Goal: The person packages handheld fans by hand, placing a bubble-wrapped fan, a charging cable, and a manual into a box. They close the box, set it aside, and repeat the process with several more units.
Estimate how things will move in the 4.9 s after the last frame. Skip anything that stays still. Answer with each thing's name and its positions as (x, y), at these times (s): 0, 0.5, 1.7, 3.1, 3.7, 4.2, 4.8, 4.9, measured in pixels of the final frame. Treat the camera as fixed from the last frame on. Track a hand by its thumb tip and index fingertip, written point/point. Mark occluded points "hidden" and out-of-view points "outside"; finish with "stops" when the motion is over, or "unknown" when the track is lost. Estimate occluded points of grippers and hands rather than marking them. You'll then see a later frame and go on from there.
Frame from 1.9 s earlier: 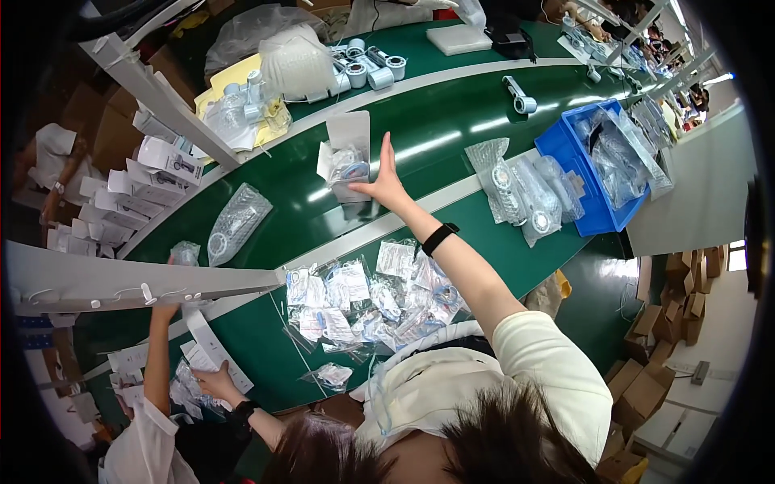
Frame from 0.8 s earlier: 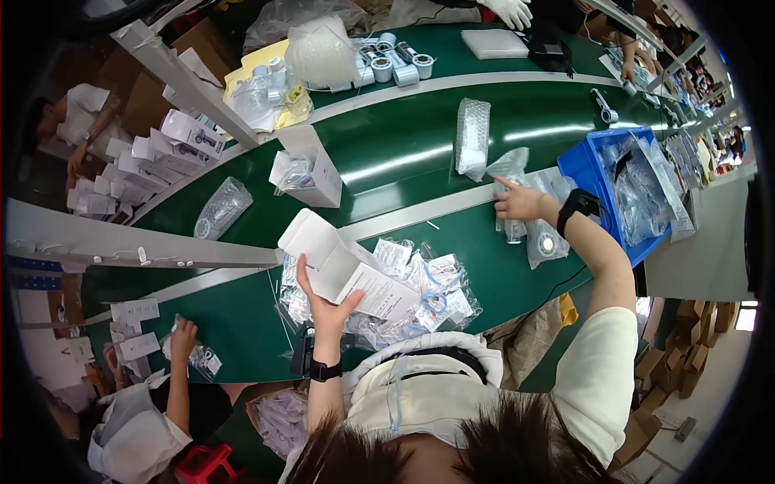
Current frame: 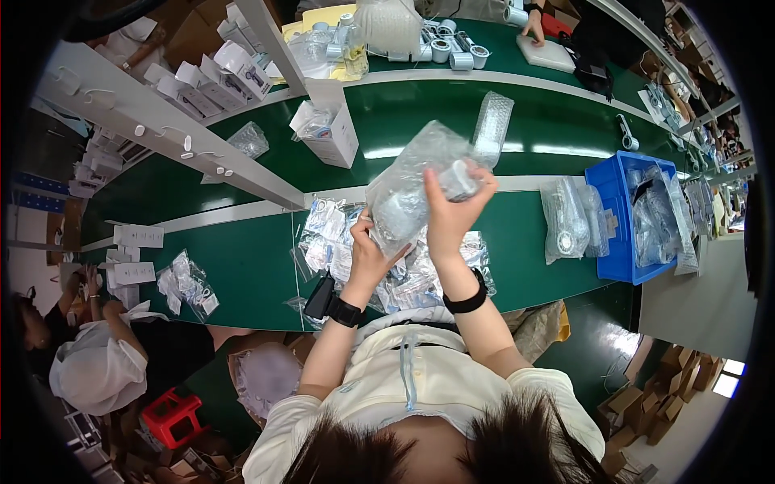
white fan box 2: (378, 230) (380, 217) (375, 216) (329, 127) stops
white fan box 3: hidden hidden (271, 266) (356, 227) (410, 207) (399, 205) (382, 222) (386, 221)
bubble-wrapped fan 1: (418, 188) (377, 227) hidden hidden hidden hidden hidden hidden
bubble-wrapped fan 2: (563, 220) (563, 220) (563, 220) (563, 220) (561, 218) (474, 178) (384, 230) (388, 230)
left hand: (410, 246)/(375, 224) (395, 247)/(360, 224) (369, 222)/(364, 221) (378, 269)/(335, 237) (415, 250)/(394, 204) (414, 246)/(383, 221) (393, 253)/(367, 224) (393, 249)/(379, 229)
right hand: (429, 173)/(474, 163) (414, 247)/(411, 225) (396, 260)/(379, 244) (428, 227)/(438, 183) (546, 222)/(559, 211) (470, 183)/(515, 152) (452, 226)/(453, 211) (455, 233)/(456, 221)

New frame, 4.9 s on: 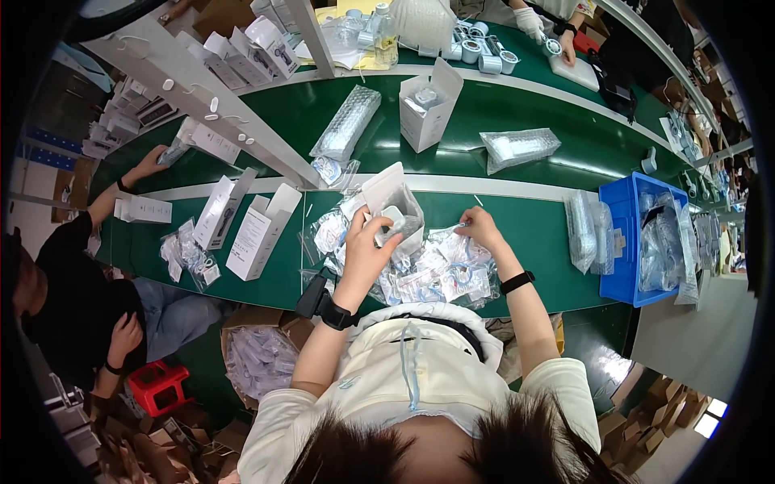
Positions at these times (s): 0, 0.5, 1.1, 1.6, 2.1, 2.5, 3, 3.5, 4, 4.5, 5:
white fan box 3: (392, 209) (401, 210) (396, 216) (467, 62) (458, 80) stops
white fan box 4: (260, 234) (260, 234) (260, 234) (260, 234) (280, 239) (354, 219) (444, 198) (487, 196) (486, 194) (449, 213) (510, 201)
bubble-wrapped fan 3: (519, 149) (519, 149) (519, 149) (519, 149) (519, 149) (463, 143) (513, 196) (557, 206) (539, 205) (466, 213) (529, 212)
bagged cable and manual 2: (451, 237) (410, 228) (410, 225) (481, 66) hidden hidden hidden hidden hidden hidden hidden
bagged cable and manual 3: hidden hidden hidden hidden hidden hidden hidden hidden hidden (434, 207) (543, 195)
left hand: (397, 239)/(384, 217) (388, 221)/(381, 219) (386, 221)/(383, 218) (307, 246)/(295, 231) (292, 257)/(274, 220) (372, 256)/(319, 218) (436, 240)/(430, 206) (476, 236)/(468, 198) (485, 236)/(471, 204) (443, 243)/(405, 226) (486, 233)/(479, 214)
right hand: (460, 232)/(462, 221) (436, 227)/(433, 221) (413, 254)/(414, 201) (468, 80)/(505, 67) (469, 134)/(486, 101) (476, 162)/(465, 136) (519, 216)/(522, 187) (556, 195)/(554, 191) (482, 206)/(485, 197) (445, 216)/(445, 202) (555, 196)/(562, 185)

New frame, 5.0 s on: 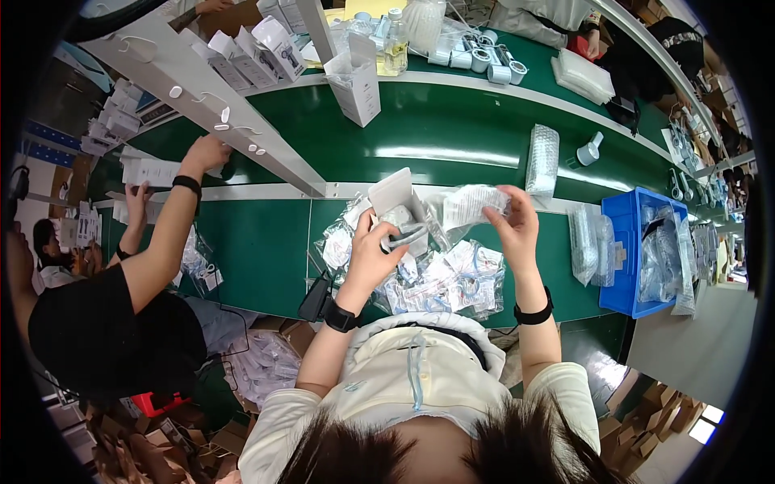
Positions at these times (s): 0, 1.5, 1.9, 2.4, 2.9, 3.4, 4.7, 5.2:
white fan box 4: (400, 214) (487, 206) (447, 92) (408, 95) stops
bubble-wrapped fan 4: hidden (249, 270) (249, 270) (279, 240) (412, 247) (488, 206) (531, 239) (534, 238)
bubble-wrapped fan 5: (541, 163) (541, 163) (541, 163) (503, 153) (527, 227) (569, 259) stops
bagged cable and manual 3: (472, 206) (476, 211) (444, 97) hidden hidden hidden hidden hidden
left hand: (404, 246)/(395, 226) (453, 228)/(449, 221) (336, 273)/(321, 262) (294, 255)/(273, 240) (423, 254)/(414, 230) (459, 247)/(447, 218) (538, 265)/(540, 232) (543, 261)/(542, 234)
right hand: (489, 207)/(498, 194) (471, 232)/(469, 192) (433, 113)/(463, 83) (496, 153)/(500, 132) (517, 247)/(517, 216) (538, 218)/(550, 196) (661, 268)/(669, 257) (659, 257)/(668, 250)

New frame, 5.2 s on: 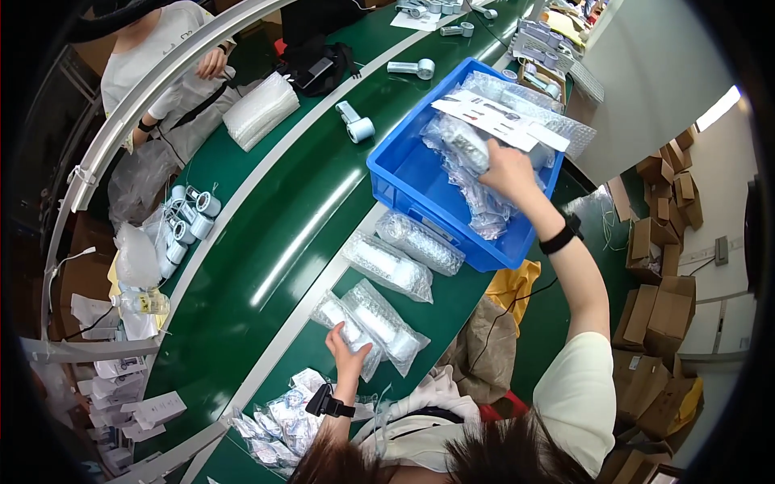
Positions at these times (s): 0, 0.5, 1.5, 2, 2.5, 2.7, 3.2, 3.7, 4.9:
white fan box 5: hidden hidden hidden (269, 481) (269, 481) (269, 481) (261, 474) (247, 464) (243, 433)
bubble-wrapped fan 6: (463, 145) (375, 291) (375, 291) (346, 331) (315, 359) (321, 365) (321, 365) (321, 365) (226, 452)
flat printed white carton: (499, 121) (489, 143) (484, 166) stops
left hand: (369, 345)/(344, 325) (350, 330)/(333, 320) (383, 328)/(368, 306) (331, 369)/(318, 360) (311, 464)/(289, 469) (318, 450)/(290, 453) (273, 472)/(243, 473) (266, 483)/(223, 459) (283, 438)/(250, 440)
right hand: (486, 175)/(491, 151) (521, 187)/(531, 172) (517, 203)/(532, 158) (361, 373)/(350, 326) (343, 397)/(313, 384) (357, 432)/(328, 429) (324, 443)/(299, 438) (277, 477)/(251, 432) (236, 425)/(231, 410)

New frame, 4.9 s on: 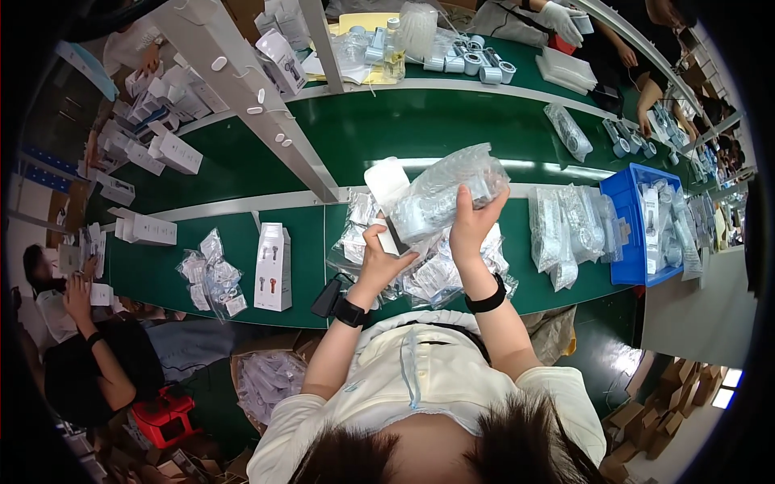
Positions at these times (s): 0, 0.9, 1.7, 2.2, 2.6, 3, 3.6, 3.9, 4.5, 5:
white fan box 5: (394, 212) (392, 222) (383, 213) (400, 213) (383, 209) (378, 222) (214, 192) (262, 176) stops
white fan box 6: (272, 266) (272, 266) (272, 266) (272, 266) (272, 266) (272, 266) (272, 266) (272, 266) (271, 263) (372, 205)
bubble-wrapped fan 6: (448, 194) (398, 227) (387, 226) hidden hidden hidden hidden hidden hidden hidden
bubble-wrapped fan 7: (568, 131) (568, 131) (568, 131) (568, 131) (568, 131) (568, 131) (568, 131) (568, 131) (568, 131) (444, 118)
bagged cable and manual 4: hidden hidden (466, 224) (438, 220) (396, 228) (390, 234) (221, 195) (273, 178) hidden hidden
left hand: (417, 254)/(383, 226) (411, 254)/(381, 221) (392, 248)/(392, 225) (402, 234)/(397, 222) (384, 228)/(381, 218) (400, 269)/(371, 222) (249, 192)/(206, 205) (304, 182)/(259, 187) (300, 279)/(280, 247) (392, 270)/(370, 225)
right hand: (460, 189)/(485, 173) (427, 255)/(417, 230) (469, 231)/(473, 206) (436, 229)/(444, 201) (399, 251)/(388, 238) (399, 276)/(394, 264) (468, 232)/(460, 223) (463, 237)/(455, 230) (384, 253)/(373, 247) (441, 111)/(448, 95)

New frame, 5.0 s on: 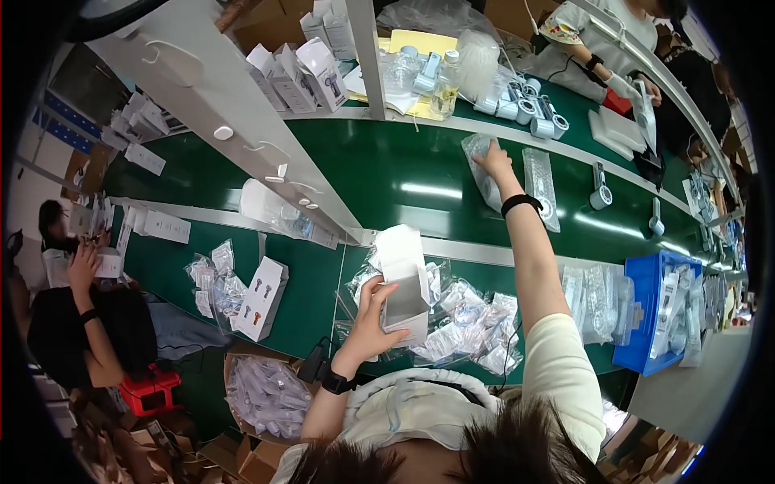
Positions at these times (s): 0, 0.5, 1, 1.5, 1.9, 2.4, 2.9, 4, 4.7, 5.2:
white fan box 6: (403, 288) (412, 271) (423, 304) (376, 295) (374, 294) (375, 285) (313, 262) (293, 265) stops
white fan box 7: (262, 298) (262, 298) (262, 298) (262, 298) (262, 298) (262, 298) (261, 290) (414, 270) (396, 265) (399, 294)
bubble-wrapped fan 7: (487, 172) (482, 226) (417, 337) (352, 363) (327, 362) (290, 355) (256, 347) hidden hidden hidden
bubble-wrapped fan 8: (541, 188) (541, 188) (541, 188) (541, 188) (541, 188) (541, 188) (541, 188) (470, 180) (468, 308) (440, 313)
bagged cable and manual 5: hidden hidden hidden (380, 238) (417, 233) (382, 294) (324, 285) hidden hidden hidden
left hand: (404, 331)/(391, 285) (422, 306)/(389, 269) (445, 306)/(417, 291) (384, 326)/(360, 299) (373, 317)/(370, 305) (372, 293)/(368, 289) (264, 284)/(238, 267) (420, 315)/(407, 274) (413, 309)/(381, 286) (422, 317)/(394, 292)
right hand: (483, 159)/(493, 143) (501, 200)/(510, 178) (443, 277)/(464, 252) (391, 249)/(388, 233) (438, 240)/(437, 222) (402, 332)/(381, 317) (318, 308)/(347, 232) (482, 167)/(498, 141) (439, 291)/(465, 256) (439, 301)/(449, 268)

